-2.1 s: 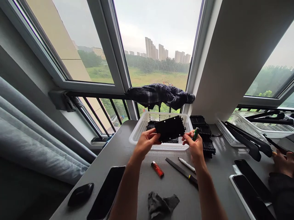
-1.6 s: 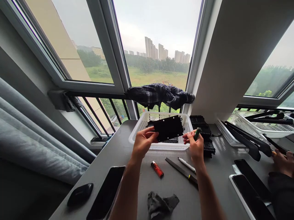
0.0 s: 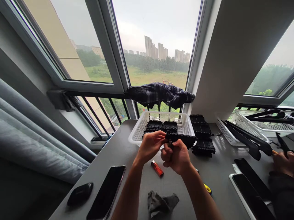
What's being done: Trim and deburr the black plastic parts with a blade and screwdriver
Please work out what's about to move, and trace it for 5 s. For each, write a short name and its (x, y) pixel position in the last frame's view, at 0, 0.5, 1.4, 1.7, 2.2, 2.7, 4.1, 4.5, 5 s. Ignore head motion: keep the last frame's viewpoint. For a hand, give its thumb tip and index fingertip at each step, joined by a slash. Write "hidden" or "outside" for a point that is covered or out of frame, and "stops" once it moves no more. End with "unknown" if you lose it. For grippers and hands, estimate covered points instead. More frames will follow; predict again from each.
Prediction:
black plastic plate: (180, 139) (175, 135) (172, 134) (173, 134) (171, 134) (175, 135) (172, 132) (170, 129) (174, 130)
green lighter: (170, 147) (175, 146) (181, 142) (178, 144) (184, 141) (179, 144) (185, 142) (190, 137) (195, 137)
left hand: (170, 140)/(168, 139) (166, 139)/(163, 136) (163, 137)/(160, 134) (164, 138)/(162, 134) (161, 137)/(158, 134) (165, 138)/(163, 136) (163, 136)/(159, 133) (168, 136)/(157, 126) (168, 135)/(164, 135)
right hand: (173, 144)/(173, 152) (178, 141)/(178, 149) (184, 138)/(184, 146) (181, 138)/(180, 148) (187, 137)/(187, 145) (181, 140)/(181, 148) (188, 134)/(186, 143) (180, 134)/(184, 137) (182, 135)/(191, 140)

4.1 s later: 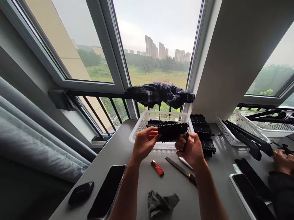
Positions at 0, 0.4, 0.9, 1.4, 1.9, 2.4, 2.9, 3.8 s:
green lighter: (186, 141) (191, 136) (196, 137) (195, 137) (195, 137) (189, 138) (176, 146) (180, 143)
left hand: (164, 136)/(159, 133) (168, 136)/(158, 126) (169, 135)/(164, 135) (170, 138)/(166, 132) (170, 136)/(165, 131) (167, 134)/(161, 132) (168, 138)/(165, 136) (168, 138)/(164, 137)
right hand: (188, 134)/(187, 143) (180, 134)/(185, 137) (183, 134)/(191, 140) (182, 135)/(190, 140) (181, 136)/(192, 140) (185, 135)/(187, 142) (177, 142)/(176, 148) (183, 139)/(182, 145)

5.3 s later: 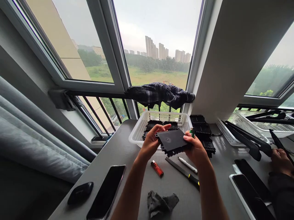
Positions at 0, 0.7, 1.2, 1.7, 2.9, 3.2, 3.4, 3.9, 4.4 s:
black plastic plate: (174, 141) (181, 131) (175, 125) (180, 130) (183, 132) (177, 129) (173, 127) stops
green lighter: (192, 133) (201, 136) (194, 139) (174, 145) (176, 144) (181, 142) (185, 140) (183, 142) (187, 142)
left hand: (168, 136)/(164, 132) (172, 138)/(171, 131) (168, 134)/(164, 128) (172, 139)/(167, 131) (172, 140)/(170, 133) (169, 138)/(164, 130) (166, 136)/(160, 129) stops
right hand: (185, 136)/(188, 137) (188, 132)/(197, 138) (193, 133)/(190, 141) (177, 140)/(177, 151) (178, 139)/(178, 149) (183, 136)/(182, 147) (189, 135)/(187, 145) (185, 136)/(185, 145) (190, 137)/(189, 147)

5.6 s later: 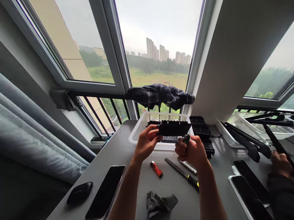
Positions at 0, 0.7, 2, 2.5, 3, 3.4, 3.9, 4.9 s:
black plastic plate: (174, 128) (170, 155) (172, 198) (172, 197) (175, 197) (175, 197) (169, 177) (165, 129)
green lighter: (186, 141) hidden hidden hidden hidden hidden (178, 190) (178, 190)
flat file with yellow and black handle: (186, 175) (186, 175) (186, 175) (186, 175) (186, 175) (186, 175) (193, 177) (217, 174)
left hand: (166, 137)/(160, 130) (164, 159)/(161, 152) (156, 204)/(163, 204) (156, 200)/(160, 192) (158, 206)/(163, 190) (169, 218)/(168, 195) (162, 174)/(159, 175) (158, 129)/(149, 131)

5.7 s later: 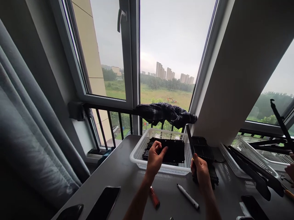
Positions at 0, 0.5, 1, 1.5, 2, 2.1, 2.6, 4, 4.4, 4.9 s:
black plastic plate: (171, 150) (170, 150) (175, 154) (175, 154) (176, 155) (176, 156) (177, 156) (178, 155) (175, 153) (174, 153)
flat file with yellow and black handle: (193, 152) (185, 156) (187, 157) (188, 156) (184, 158) (181, 160) (184, 160) (189, 157) (196, 155) (198, 155)
left hand: (167, 147)/(160, 149) (168, 147)/(163, 142) (173, 152)/(169, 148) (174, 152)/(170, 148) (174, 152)/(170, 148) (174, 152)/(170, 148) (174, 152)/(170, 149) (173, 151)/(169, 148) (172, 150)/(167, 147) (171, 150)/(166, 146)
right hand: (194, 155)/(193, 168) (188, 159)/(193, 169) (190, 158)/(195, 168) (190, 157)/(195, 168) (187, 158)/(194, 169) (186, 159)/(193, 170) (187, 159)/(194, 170) (193, 157)/(199, 169) (197, 156)/(202, 168) (200, 155)/(205, 168)

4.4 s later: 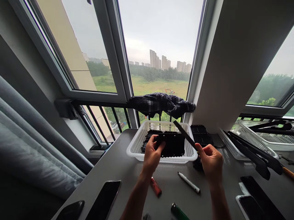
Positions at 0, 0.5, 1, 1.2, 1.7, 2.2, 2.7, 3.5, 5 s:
black plastic plate: (171, 145) (171, 145) (173, 146) (174, 148) (174, 147) (173, 146) (178, 154) (176, 156) (172, 150)
flat file with yellow and black handle: (194, 144) (196, 144) (195, 145) (184, 150) (191, 147) (197, 145) (203, 140) (195, 143) (175, 155)
left hand: (167, 142)/(162, 139) (167, 142)/(161, 138) (168, 143)/(164, 140) (170, 143)/(166, 140) (169, 143)/(164, 140) (168, 143)/(163, 140) (176, 150)/(174, 147) (176, 147)/(171, 143) (172, 146)/(167, 141)
right hand: (196, 146)/(201, 157) (199, 145)/(204, 156) (197, 145)/(203, 157) (188, 149)/(196, 160) (193, 147)/(201, 159) (200, 145)/(204, 155) (186, 148)/(197, 145) (188, 147)/(188, 149) (175, 156)/(175, 169)

